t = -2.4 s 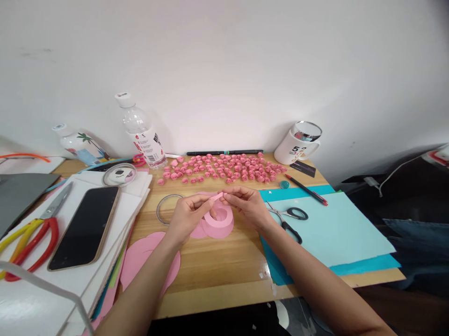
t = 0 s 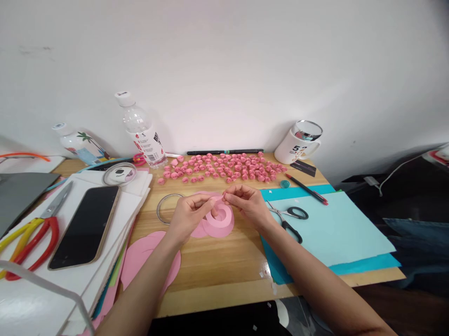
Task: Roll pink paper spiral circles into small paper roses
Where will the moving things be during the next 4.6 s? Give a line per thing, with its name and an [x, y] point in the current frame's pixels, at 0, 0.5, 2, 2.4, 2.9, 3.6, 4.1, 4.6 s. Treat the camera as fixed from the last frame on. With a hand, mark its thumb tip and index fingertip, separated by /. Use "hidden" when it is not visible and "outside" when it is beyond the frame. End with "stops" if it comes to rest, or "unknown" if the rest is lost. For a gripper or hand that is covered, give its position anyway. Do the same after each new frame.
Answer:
left hand: [217, 201]/[218, 209] [216, 201]/[218, 199] [215, 199]/[217, 199] [217, 201]/[218, 204] [218, 203]/[220, 205] [219, 203]/[220, 204] [218, 202]/[221, 200] [219, 201]/[223, 199]

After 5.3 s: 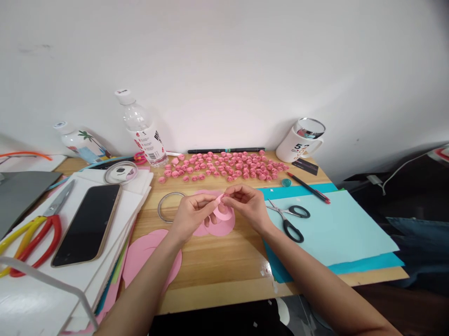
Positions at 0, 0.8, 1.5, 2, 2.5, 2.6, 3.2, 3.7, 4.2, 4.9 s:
left hand: [221, 202]/[225, 203] [220, 201]/[222, 200] [220, 199]/[222, 199] [221, 204]/[222, 202] [220, 201]/[222, 201] [221, 203]/[222, 202] [220, 200]/[220, 202] [220, 203]/[221, 206] [219, 202]/[219, 206] [220, 202]/[219, 211]

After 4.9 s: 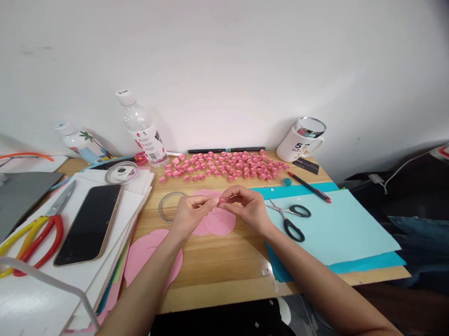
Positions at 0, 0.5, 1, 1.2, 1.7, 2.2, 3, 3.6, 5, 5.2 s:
left hand: [220, 201]/[219, 210] [214, 195]/[214, 198] [213, 195]/[212, 194] [212, 193]/[211, 196] [219, 198]/[218, 196] [219, 199]/[218, 196] [222, 203]/[224, 202] [220, 204]/[221, 187] [218, 202]/[221, 194] [217, 202]/[224, 198]
right hand: [221, 206]/[225, 201] [217, 213]/[223, 203] [224, 203]/[217, 205] [221, 207]/[213, 206] [227, 199]/[222, 201] [222, 202]/[221, 194] [227, 201]/[221, 196] [224, 201]/[226, 195] [220, 202]/[222, 202] [219, 203]/[220, 202]

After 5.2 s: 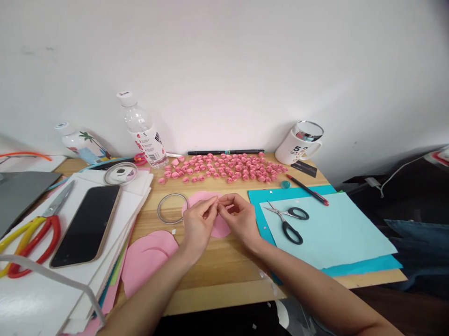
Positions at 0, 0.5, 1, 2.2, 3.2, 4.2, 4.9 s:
pink paper spiral: [217, 200] [172, 178] [174, 178] [177, 183] [178, 183] [178, 182] [203, 194]
thin tape roll: [173, 208] [173, 208] [171, 209] [193, 203] [196, 203] [196, 206] [203, 215]
small black-handled scissors: [288, 218] [288, 218] [288, 218] [281, 216] [241, 224] [218, 224] [274, 216]
left hand: [217, 205]/[223, 201] [173, 181]/[172, 173] [174, 181]/[174, 174] [177, 188]/[174, 177] [178, 187]/[175, 178] [178, 188]/[176, 179] [202, 197]/[208, 192]
right hand: [219, 206]/[219, 204] [203, 221]/[192, 221] [188, 213]/[181, 216] [275, 210]/[264, 200] [227, 242]/[224, 205] [207, 231]/[210, 217] [283, 219]/[267, 210]

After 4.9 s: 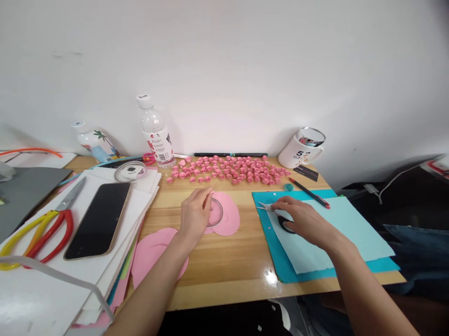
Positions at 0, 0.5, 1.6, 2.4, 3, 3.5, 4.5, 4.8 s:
pink paper spiral: [211, 192] [212, 192] [222, 197] stops
left hand: [211, 195]/[216, 190] [214, 193]/[217, 188] [223, 198]/[224, 194] [225, 198]/[227, 194] [223, 199]/[228, 195] stops
right hand: [287, 219]/[271, 211] [266, 205]/[267, 209] [226, 200]/[229, 206] [226, 197]/[230, 196] [229, 194]/[229, 198] [227, 196]/[227, 199] [226, 200]/[226, 202] [226, 202]/[226, 202]

